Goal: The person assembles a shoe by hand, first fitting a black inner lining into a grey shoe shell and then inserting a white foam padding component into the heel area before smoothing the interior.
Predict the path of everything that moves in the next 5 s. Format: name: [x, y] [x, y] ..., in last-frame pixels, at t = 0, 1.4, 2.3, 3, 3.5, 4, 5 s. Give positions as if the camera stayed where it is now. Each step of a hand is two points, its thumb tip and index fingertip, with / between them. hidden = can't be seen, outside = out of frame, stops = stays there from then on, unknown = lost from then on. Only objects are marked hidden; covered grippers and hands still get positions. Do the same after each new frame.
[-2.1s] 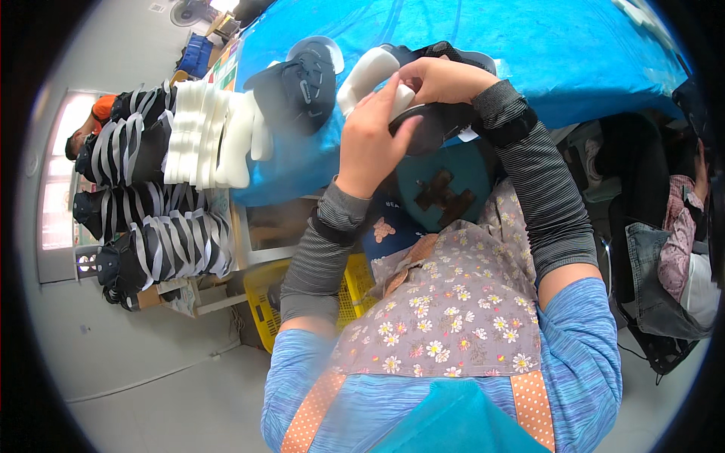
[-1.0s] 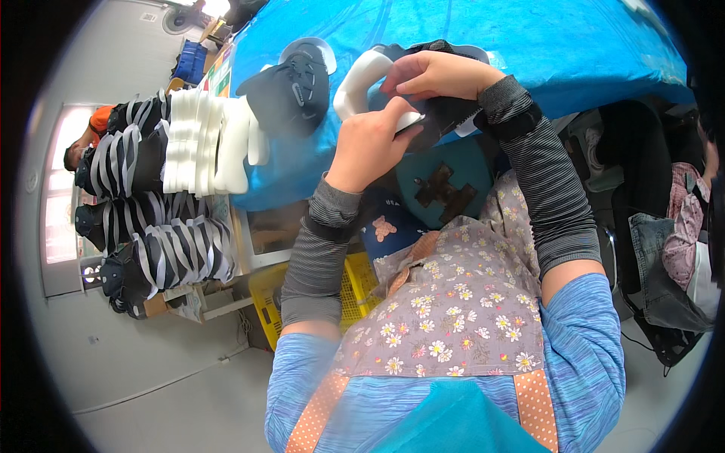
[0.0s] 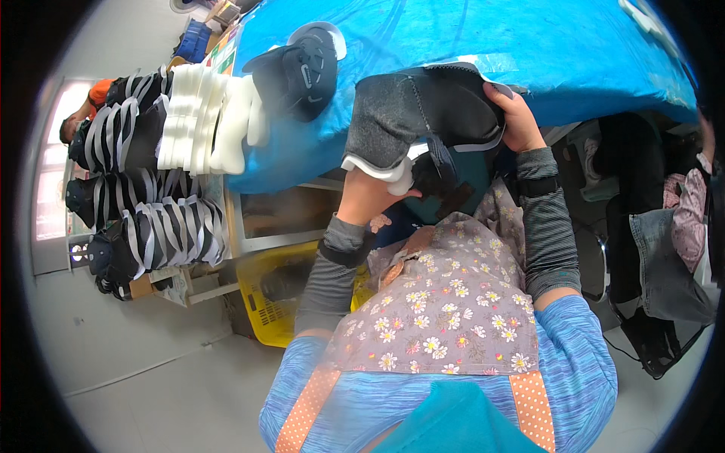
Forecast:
black shoe upper with white foam padding: [428, 117] [438, 70] [453, 182] [526, 119] [490, 159] [520, 182] [527, 191]
left hand: [410, 179]/[411, 157] [380, 118]/[374, 108] [369, 173]/[370, 195] [338, 109]/[357, 116] [368, 140]/[390, 158] [398, 161]/[400, 134] [488, 259]/[455, 255]
right hand: [487, 83]/[474, 84] [531, 117]/[513, 114] [612, 169]/[605, 152] [651, 168]/[647, 148] [626, 161]/[617, 142] [626, 143]/[612, 120] [526, 225]/[526, 206]

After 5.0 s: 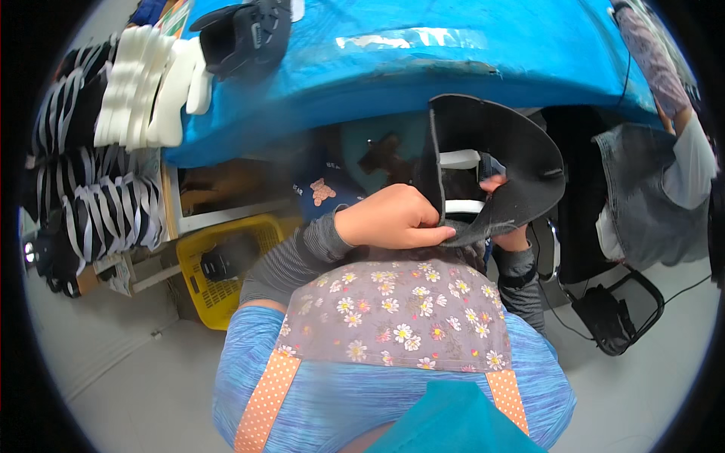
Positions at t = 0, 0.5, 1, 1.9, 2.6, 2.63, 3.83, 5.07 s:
black shoe upper with white foam padding: [489, 172] [482, 180] [482, 151] [367, 143] [374, 142] [374, 143] [367, 136] [370, 142]
left hand: [447, 240]/[410, 235] [429, 231]/[394, 232] [368, 340]/[343, 278] [360, 175]/[350, 147] [373, 133]/[365, 133] [373, 131]/[366, 129] [364, 138]/[363, 127] [373, 126]/[368, 127]
right hand: [483, 205]/[484, 187] [475, 229]/[480, 195] [457, 188]/[449, 167] [392, 159]/[384, 147] [375, 132]/[380, 139] [375, 133]/[379, 140] [368, 129]/[374, 133] [371, 124]/[376, 136]

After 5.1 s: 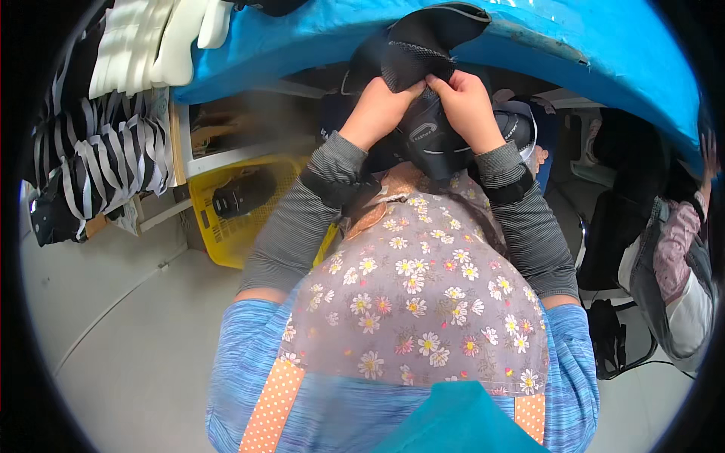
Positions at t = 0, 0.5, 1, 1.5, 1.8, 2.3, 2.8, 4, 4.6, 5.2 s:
left hand: [429, 83]/[421, 81] [425, 85]/[419, 86] [425, 87]/[415, 82] [423, 85]/[422, 79] [416, 87]/[415, 77] [417, 88]/[417, 79] [416, 89]/[418, 79] [423, 87]/[416, 82] [413, 106]/[414, 112] [418, 156]/[402, 117]
right hand: [425, 79]/[429, 94] [430, 78]/[435, 93] [431, 78]/[427, 91] [427, 78]/[429, 91] [425, 79]/[424, 87] [426, 80]/[433, 93] [426, 81]/[428, 87] [427, 76]/[437, 94] [503, 167]/[494, 161] [466, 133]/[446, 111]

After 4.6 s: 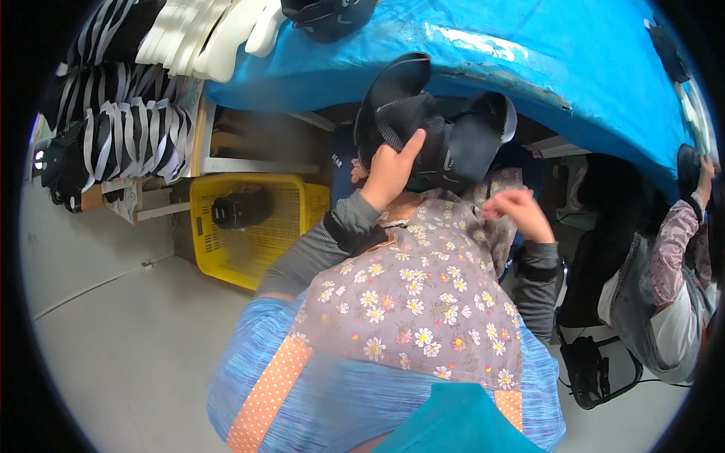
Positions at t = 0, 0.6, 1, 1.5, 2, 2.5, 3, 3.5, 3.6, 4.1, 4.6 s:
black shoe upper with white foam padding: [433, 134] [426, 131] [420, 134] [410, 131] [425, 129] [429, 139] [431, 132] [428, 144] [428, 144] [428, 140] [433, 147]
left hand: [421, 138]/[421, 145] [421, 179]/[411, 145] [402, 192]/[392, 169] [391, 175]/[377, 169] [432, 83]/[413, 87] [442, 96]/[438, 91] [444, 86]/[423, 93] [428, 102]/[431, 93] [424, 104]/[427, 98] [428, 100]/[413, 106] [430, 104]/[430, 102]
right hand: [493, 199]/[485, 195] [462, 167]/[447, 148] [463, 168]/[450, 146] [467, 165]/[449, 147] [468, 166]/[454, 142] [465, 161]/[447, 145] [473, 163]/[449, 143] [470, 159]/[441, 148] [472, 161]/[439, 149] [460, 156]/[447, 146] [456, 160]/[443, 150]

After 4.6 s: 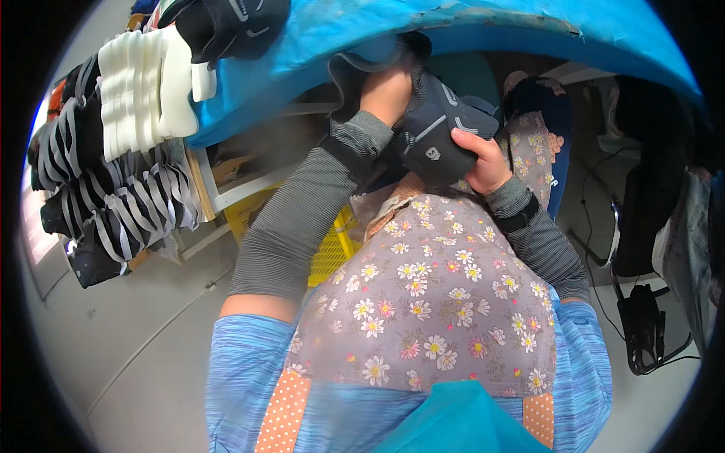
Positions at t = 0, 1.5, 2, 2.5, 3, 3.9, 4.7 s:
black shoe upper with white foam padding: [428, 117] [421, 117] [427, 112] [423, 109] [413, 115] [432, 113] [432, 117]
left hand: [410, 67]/[412, 63] [396, 59]/[388, 75] [393, 61]/[399, 74] [390, 54]/[385, 46] [379, 82]/[374, 86] [416, 55]/[412, 67] [410, 55]/[411, 71]
right hand: [455, 130]/[438, 119] [457, 124]/[437, 118] [469, 141]/[440, 125] [455, 145]/[448, 116] stops

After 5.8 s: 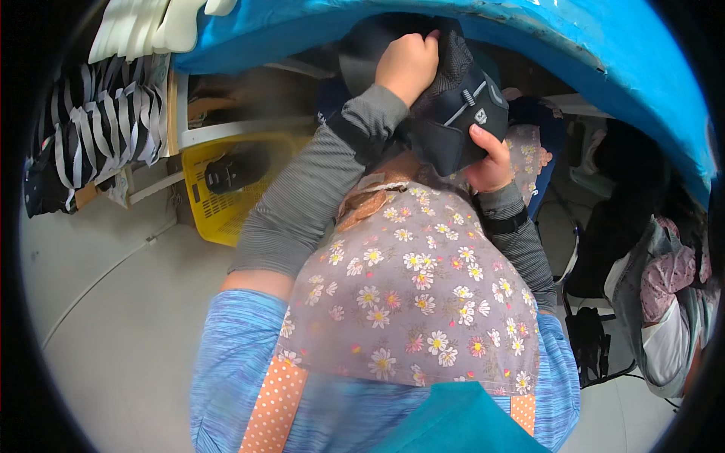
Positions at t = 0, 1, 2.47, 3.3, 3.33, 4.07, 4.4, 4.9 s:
black shoe upper with white foam padding: [442, 96] [444, 100] [420, 90] [443, 92] [442, 92] [444, 93] [446, 102] [439, 104]
left hand: [436, 34]/[425, 52] [431, 36]/[418, 53] [344, 31]/[386, 60] [460, 33]/[448, 26] [460, 32]/[449, 28] [468, 22]/[447, 29] [453, 34]/[437, 44] [455, 27]/[438, 36]
right hand: [473, 127]/[462, 102] [467, 125]/[456, 106] [461, 141]/[456, 121] [489, 134]/[476, 101] [488, 131]/[475, 99] [515, 119]/[482, 90] [501, 115]/[476, 92] [504, 114]/[477, 92]

